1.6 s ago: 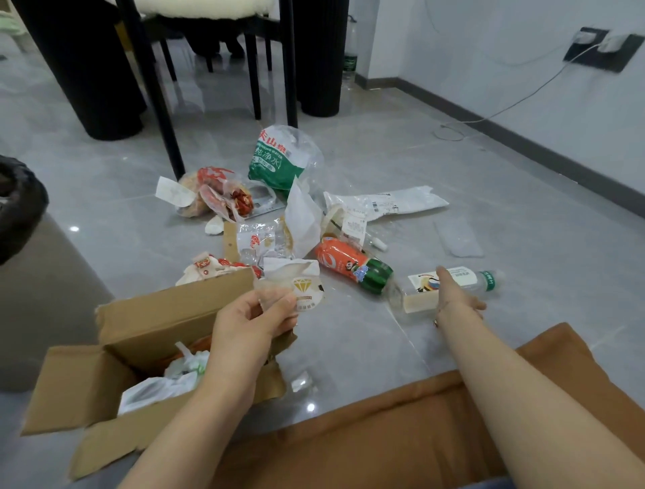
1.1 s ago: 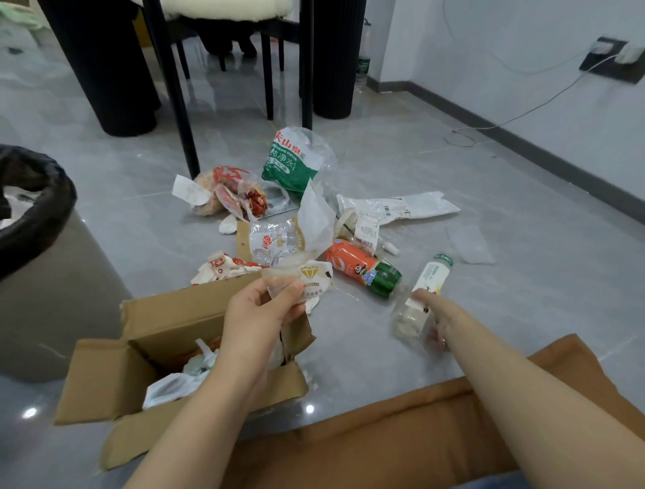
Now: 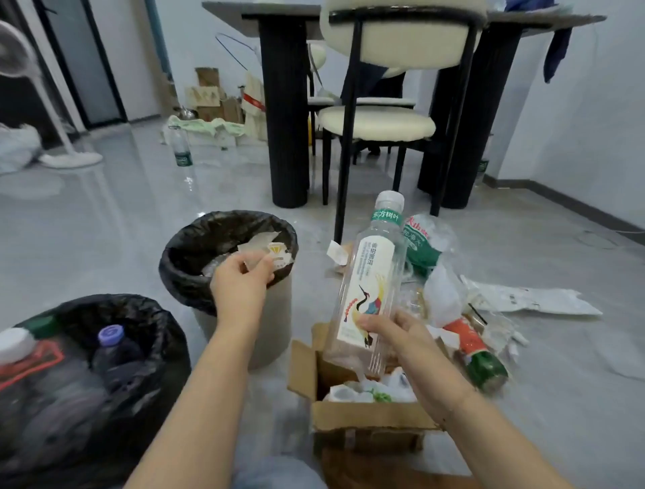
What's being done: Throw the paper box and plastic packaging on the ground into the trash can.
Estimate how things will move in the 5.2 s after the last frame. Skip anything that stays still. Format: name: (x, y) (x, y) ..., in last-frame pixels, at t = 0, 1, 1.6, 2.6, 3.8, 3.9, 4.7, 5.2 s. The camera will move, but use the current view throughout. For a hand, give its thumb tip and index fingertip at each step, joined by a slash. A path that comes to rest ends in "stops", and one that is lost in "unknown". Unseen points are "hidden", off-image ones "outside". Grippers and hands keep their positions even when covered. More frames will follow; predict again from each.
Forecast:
clear tea bottle with white label: (368, 287) (94, 283) (49, 363) hidden hidden hidden (79, 364) (79, 364)
orange and green drink bottle with red cap: (474, 351) (474, 351) (474, 351) (474, 351) (495, 379) (491, 369) (230, 292) (42, 367)
open cardboard box: (365, 398) (365, 398) (365, 398) (365, 398) (357, 350) (355, 351) (348, 353) (348, 353)
left hand: (268, 255)/(271, 259) (49, 353)/outside outside (487, 378)/(481, 355) (396, 378)/(422, 372) (395, 378)/(425, 381) (258, 289)/(219, 268) (82, 361)/(17, 318)
right hand: (357, 319)/(362, 305) (73, 331)/(138, 287) (85, 375)/(121, 340) (531, 396)/(520, 382) (496, 409)/(504, 411) (498, 408)/(499, 402) (301, 351)/(297, 323) (196, 378)/(177, 362)

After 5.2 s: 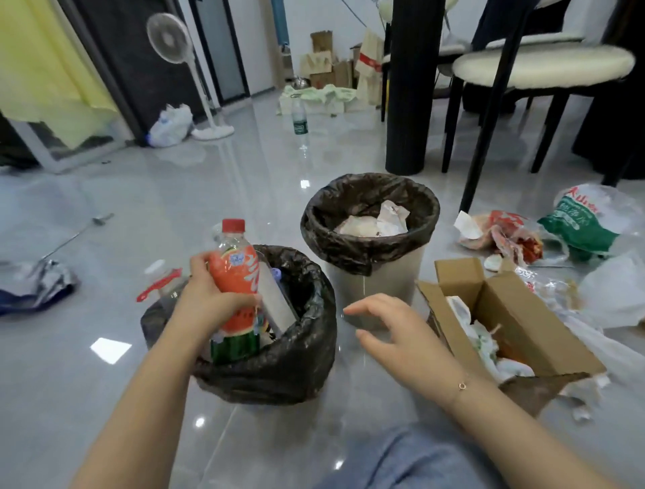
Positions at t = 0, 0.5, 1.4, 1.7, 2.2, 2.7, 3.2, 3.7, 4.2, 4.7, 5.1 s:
orange and green drink bottle with red cap: (235, 294) (281, 287) stops
crumpled white tissue: (601, 390) (601, 390) (601, 390) (601, 390) (541, 371) outside outside outside outside outside outside
left hand: (262, 295)/(219, 254) (302, 292)/(265, 236) (617, 378)/(614, 360) (639, 367)/(633, 357) (572, 405)/(583, 387) outside outside outside outside outside (632, 370)/(638, 353)
right hand: (356, 327)/(339, 310) (406, 325)/(391, 310) outside outside outside outside outside outside outside outside outside

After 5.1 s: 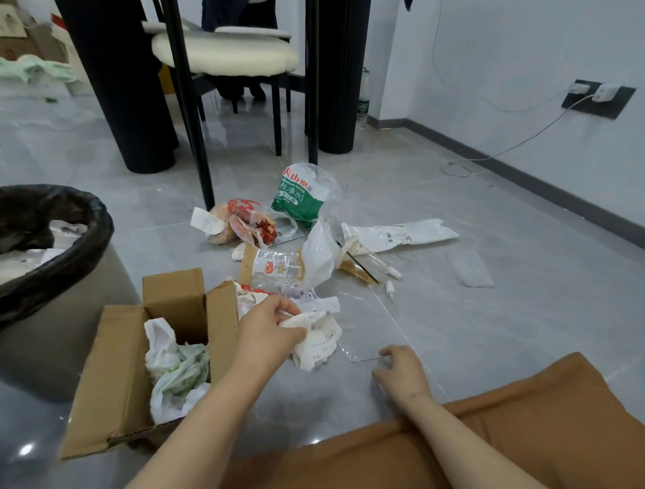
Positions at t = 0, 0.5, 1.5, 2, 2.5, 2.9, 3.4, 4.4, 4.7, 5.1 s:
crumpled white tissue: (313, 338) (305, 331) (342, 359) (351, 367) (220, 327) (183, 355) (174, 337) outside stops
clear plastic film: (363, 343) (334, 337) outside outside hidden hidden hidden hidden hidden hidden
left hand: (300, 333)/(300, 316) (290, 324)/(290, 308) (333, 350)/(340, 335) (355, 359)/(349, 339) (215, 323)/(209, 306) (171, 346)/(169, 328) (160, 318)/(157, 314) (64, 257)/(85, 242) (265, 310)/(276, 299) (302, 342)/(301, 320)
right hand: (377, 372)/(378, 353) (361, 352)/(356, 353) (373, 345)/(364, 341) (364, 345)/(361, 338) (315, 333)/(308, 316) (290, 363)/(272, 351) (290, 377)/(270, 372) (209, 348)/(186, 340) (339, 365)/(323, 358) (352, 345)/(337, 341)

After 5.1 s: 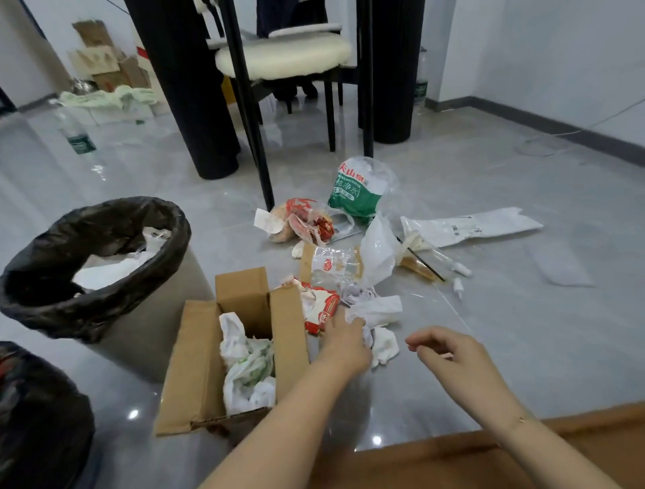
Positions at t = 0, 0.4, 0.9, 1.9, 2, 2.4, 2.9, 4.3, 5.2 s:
crumpled printed paper ball: (363, 333) (369, 353) (353, 337) (380, 363) (379, 367) (356, 333) (306, 289) (257, 271) (83, 240)
small white tissue: (384, 345) (384, 345) (378, 355) (386, 330) (383, 335) (376, 306) (317, 257) (263, 232) (112, 236)
white paper sheet: (377, 310) (377, 310) (377, 310) (377, 310) (377, 310) (377, 310) (375, 334) (368, 316) (144, 195)
crumpled printed paper scrap: (358, 292) (358, 292) (358, 292) (358, 292) (358, 292) (358, 292) (358, 292) (366, 296) (112, 159)
left hand: (364, 343)/(362, 319) (365, 350)/(367, 339) (346, 333)/(344, 307) (388, 335)/(388, 339) (390, 339)/(385, 340) (366, 314)/(358, 305) (306, 269)/(297, 263) (257, 249)/(248, 249) (87, 243)/(64, 225)
right hand: (419, 350)/(403, 345) (417, 349)/(404, 343) (379, 359)/(371, 350) (410, 345)/(385, 328) (408, 348)/(384, 334) (397, 333)/(388, 303) (382, 354)/(376, 346) (377, 318)/(369, 309) (134, 200)/(133, 185)

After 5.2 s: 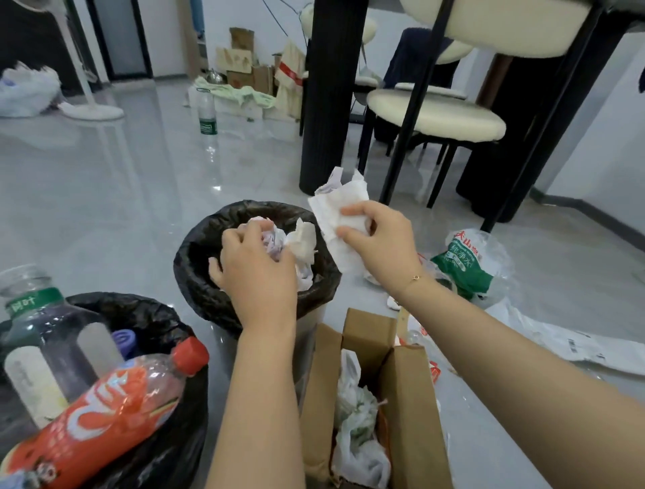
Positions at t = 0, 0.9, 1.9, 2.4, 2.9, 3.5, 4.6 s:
crumpled printed paper ball: (270, 240) (220, 271) stops
small white tissue: (300, 247) hidden (253, 277) stops
white paper sheet: (341, 220) (300, 247) stops
crumpled printed paper scrap: (335, 181) hidden (327, 247) stops
white cotton swab: hidden hidden (446, 447) outside (542, 441) (540, 452) hidden
small yellow and white wrapper: (438, 414) (438, 414) (438, 414) (442, 418) (447, 421) (487, 400) (420, 344)
left hand: (283, 248)/(273, 225) (296, 282)/(299, 258) (426, 420)/(456, 406) (449, 429)/(453, 418) (430, 412)/(439, 406) (489, 402)/(480, 407) (424, 345)/(419, 348)
right hand: (341, 225)/(343, 211) (370, 265)/(352, 260) (457, 459)/(465, 469) outside (539, 439)/(542, 450) (536, 452)/(534, 460) (410, 396)/(403, 389)

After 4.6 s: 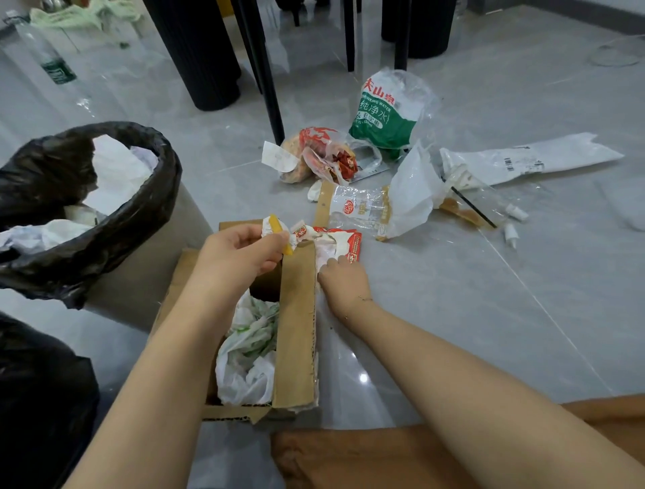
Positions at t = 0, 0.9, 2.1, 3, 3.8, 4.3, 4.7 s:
white cotton swab: hidden (334, 326) (337, 348) (192, 157) hidden hidden hidden
small yellow and white wrapper: (276, 231) (290, 232) (279, 230) (54, 176) hidden hidden hidden
torn red and white packaging: (333, 247) (333, 247) (333, 247) (333, 247) (333, 247) (333, 247) (343, 257)
left hand: (285, 231)/(285, 236) (298, 229)/(297, 236) (287, 224)/(287, 231) (71, 177)/(72, 190) (126, 187)/(129, 166) (308, 248)/(308, 234) (307, 249)/(309, 233)
right hand: (336, 282)/(330, 279) (337, 306)/(346, 298) (370, 371)/(359, 362) (206, 169)/(202, 171) (207, 164)/(192, 164) (350, 261)/(368, 252) (352, 260)/(357, 260)

